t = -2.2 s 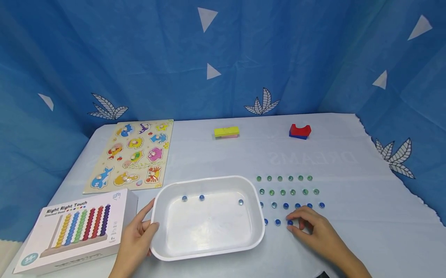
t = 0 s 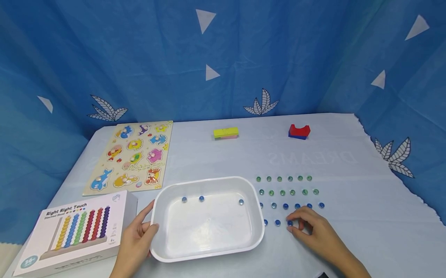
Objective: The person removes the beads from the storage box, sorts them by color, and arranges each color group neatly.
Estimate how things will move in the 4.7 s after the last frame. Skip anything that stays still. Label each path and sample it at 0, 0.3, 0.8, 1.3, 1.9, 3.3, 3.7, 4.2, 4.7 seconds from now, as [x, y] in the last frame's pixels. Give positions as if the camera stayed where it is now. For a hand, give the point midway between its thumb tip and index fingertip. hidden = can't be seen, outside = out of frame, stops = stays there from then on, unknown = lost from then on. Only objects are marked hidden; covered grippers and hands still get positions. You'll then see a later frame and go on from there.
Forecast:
light blue glass bead: [184, 199] [184, 199] [184, 199] [184, 199] [184, 199] [162, 212] [222, 199] [312, 223] [303, 221]
blue glass bead: [201, 198] [201, 198] [201, 198] [201, 198] [198, 198] [236, 200] stops
right hand: [288, 228] [288, 229] [289, 226] [265, 202] [195, 199] [159, 217] [221, 201] [310, 225] [305, 226]

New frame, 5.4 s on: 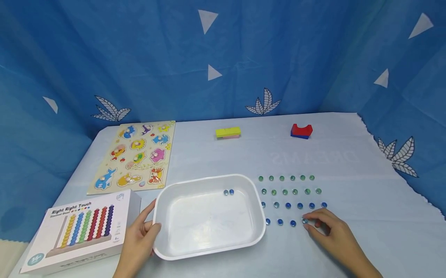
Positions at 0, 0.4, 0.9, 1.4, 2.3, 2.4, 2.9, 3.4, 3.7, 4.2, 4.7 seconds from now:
blue glass bead: [231, 192] [231, 192] [231, 192] [231, 192] [231, 192] [231, 192] [231, 192] [231, 192] [231, 192] [231, 192] [176, 205]
right hand: [306, 226] [304, 226] [305, 227] [305, 227] [304, 227] [304, 222] [256, 184] [231, 182] [220, 189] [198, 200] [173, 209]

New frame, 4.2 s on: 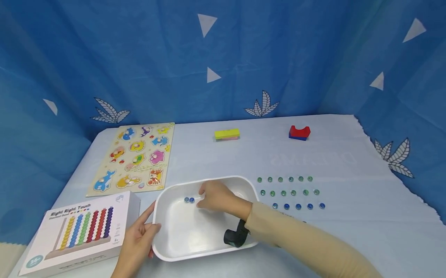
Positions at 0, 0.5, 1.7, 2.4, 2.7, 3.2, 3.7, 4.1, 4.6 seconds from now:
blue glass bead: [192, 200] [175, 205] [242, 195] [317, 222] stops
right hand: [197, 202] [173, 211] [241, 199] [318, 225] stops

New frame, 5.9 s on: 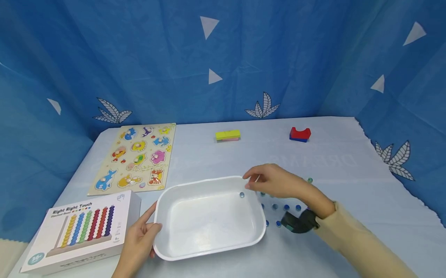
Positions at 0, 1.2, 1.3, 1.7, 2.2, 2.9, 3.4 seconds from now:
pale blue glass bead: [242, 195] [212, 194] [216, 194] [292, 205] [341, 226] [330, 222] [330, 224]
right hand: [245, 186] [211, 198] [217, 197] [292, 208] [343, 230] [330, 225] [330, 227]

